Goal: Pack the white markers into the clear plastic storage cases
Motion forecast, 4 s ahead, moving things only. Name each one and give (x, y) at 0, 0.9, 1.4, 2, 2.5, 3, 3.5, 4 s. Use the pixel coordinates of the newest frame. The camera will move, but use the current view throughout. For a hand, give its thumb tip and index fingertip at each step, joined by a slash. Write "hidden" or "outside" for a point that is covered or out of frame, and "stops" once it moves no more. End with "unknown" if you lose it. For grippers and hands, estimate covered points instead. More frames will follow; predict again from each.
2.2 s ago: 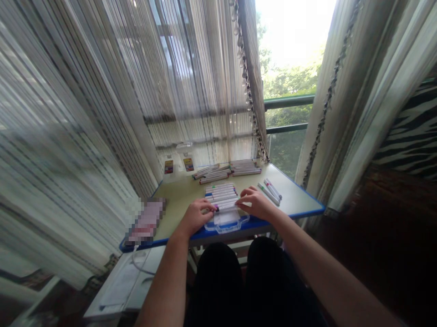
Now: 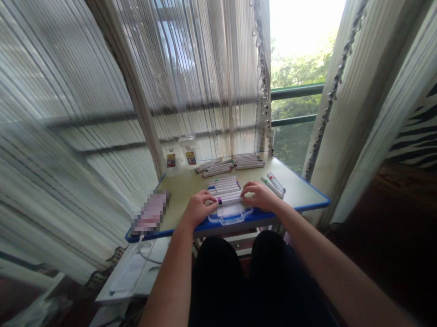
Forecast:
white marker with red band: (277, 183) (265, 179) (256, 181) (229, 194) (225, 195) (229, 203) stops
left hand: (217, 203)/(217, 203) (214, 197)/(213, 199) (213, 196)/(212, 199) (220, 197)/(219, 189) (213, 196)/(215, 194) (215, 208)/(215, 206) (216, 208)/(217, 207) (217, 209)/(219, 204)
right hand: (243, 199)/(241, 199) (262, 184)/(258, 182) (258, 181)/(253, 180) (234, 195)/(233, 194) (241, 195)/(237, 193) (245, 202)/(239, 203) (245, 201)/(239, 203) (245, 201)/(239, 199)

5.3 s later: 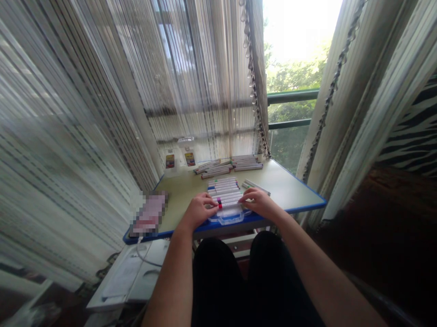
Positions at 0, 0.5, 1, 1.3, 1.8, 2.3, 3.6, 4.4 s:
white marker with red band: (229, 205) (229, 205) (230, 205) (230, 205) (231, 204) (229, 202) (194, 192) (194, 192)
white marker with green band: (251, 188) (248, 187) (249, 191) (248, 191) (249, 190) (249, 185) (224, 199) (228, 205)
left hand: (219, 207)/(218, 207) (218, 208)/(219, 207) (219, 209)/(220, 207) (219, 208)/(220, 207) (219, 207)/(220, 206) (218, 203)/(219, 202) (217, 201)/(216, 197) (217, 207)/(218, 205)
right hand: (243, 203)/(238, 203) (254, 193)/(248, 187) (254, 194)/(250, 186) (255, 193)/(250, 190) (255, 194)/(251, 190) (257, 189)/(252, 186) (238, 201)/(234, 198) (242, 202)/(238, 203)

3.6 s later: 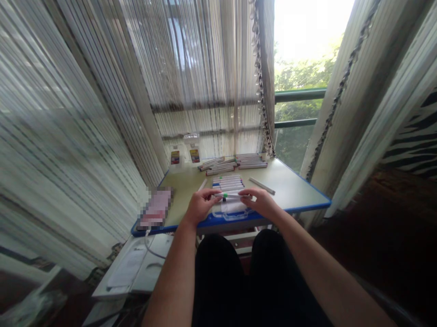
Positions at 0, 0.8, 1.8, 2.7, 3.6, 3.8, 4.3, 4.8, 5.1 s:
white marker with grey band: (262, 186) (262, 186) (261, 185) (235, 197) (230, 196) (232, 195) (235, 204) stops
left hand: (223, 197)/(221, 194) (222, 203)/(223, 201) (220, 199)/(222, 197) (225, 201)/(223, 198) (227, 201)/(227, 199) (224, 205)/(223, 200) (225, 206)/(224, 205) stops
right hand: (243, 198)/(239, 194) (247, 199)/(243, 200) (267, 187)/(264, 185) (246, 199)/(243, 196) (238, 186)/(238, 181) (242, 189)/(243, 187) (247, 202)/(246, 201) stops

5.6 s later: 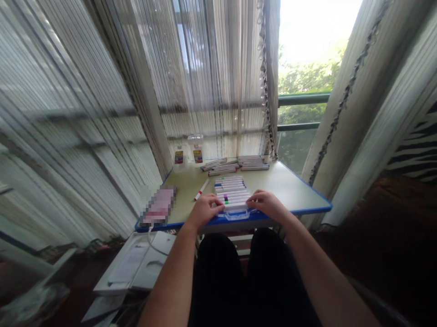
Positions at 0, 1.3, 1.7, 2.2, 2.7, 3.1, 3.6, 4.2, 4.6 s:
white marker with red band: (202, 190) hidden hidden hidden hidden hidden hidden (204, 177) (224, 161)
left hand: (225, 206)/(223, 208) (210, 174)/(213, 175) (210, 174)/(213, 175) (211, 174)/(213, 174) (211, 173)/(214, 172) (209, 173)/(216, 170) (210, 175)/(214, 168) (206, 179)/(206, 182) (220, 162)/(221, 166)
right hand: (248, 203)/(246, 203) (235, 172)/(231, 172) (234, 171)/(232, 172) (235, 170)/(234, 171) (236, 171)/(234, 172) (236, 171)/(234, 171) (236, 169)/(233, 170) (235, 167)/(233, 169) (232, 182)/(230, 178)

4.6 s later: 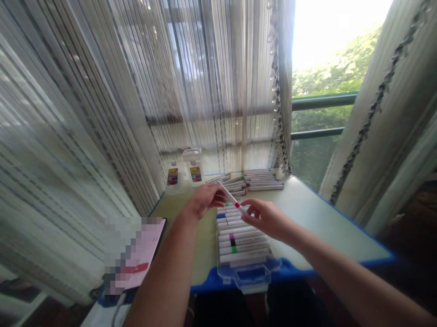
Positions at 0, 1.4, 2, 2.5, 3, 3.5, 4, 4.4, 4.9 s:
white marker with red band: (233, 200) (269, 299) (264, 292) (254, 308) (265, 302) (264, 307) (263, 305) (266, 306) (265, 286)
left hand: (224, 187)/(226, 192) (236, 256)/(234, 251) (247, 253)/(243, 242) (247, 253)/(241, 238) (235, 262)/(236, 256) (236, 266)/(235, 262) (236, 267)/(233, 265) (237, 267)/(234, 263) (225, 292)/(234, 276)
right hand: (243, 217)/(239, 208) (275, 256)/(270, 255) (263, 240)/(259, 226) (263, 260)/(256, 252) (272, 256)/(264, 249) (273, 261)/(264, 255) (273, 261)/(267, 258) (276, 259)/(269, 257) (288, 280)/(279, 268)

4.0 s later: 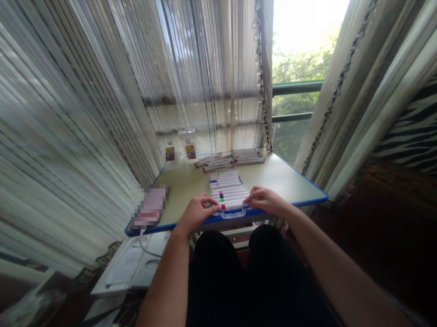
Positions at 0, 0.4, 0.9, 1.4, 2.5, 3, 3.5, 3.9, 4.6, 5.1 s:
clear plastic marker case with handle: (228, 195) (228, 195) (228, 196) (230, 195) (227, 177) (228, 173) (231, 175) (232, 174) stops
white marker with red band: (232, 205) (234, 205) (233, 195) (233, 195) hidden hidden hidden hidden hidden hidden
left hand: (220, 207)/(219, 208) (222, 207)/(220, 207) (213, 221)/(219, 213) (230, 204)/(229, 200) (222, 155)/(222, 158) (217, 156)/(223, 162) (223, 175)/(222, 160) (224, 173)/(220, 161) (225, 173)/(218, 161) (224, 175)/(221, 163)
right hand: (246, 203)/(243, 203) (248, 201)/(245, 202) (255, 213)/(250, 207) (250, 212)/(244, 211) (236, 183)/(232, 182) (233, 170)/(232, 161) (236, 163)/(240, 156) (239, 165)/(244, 161) (239, 168)/(245, 163) (242, 167)/(244, 163)

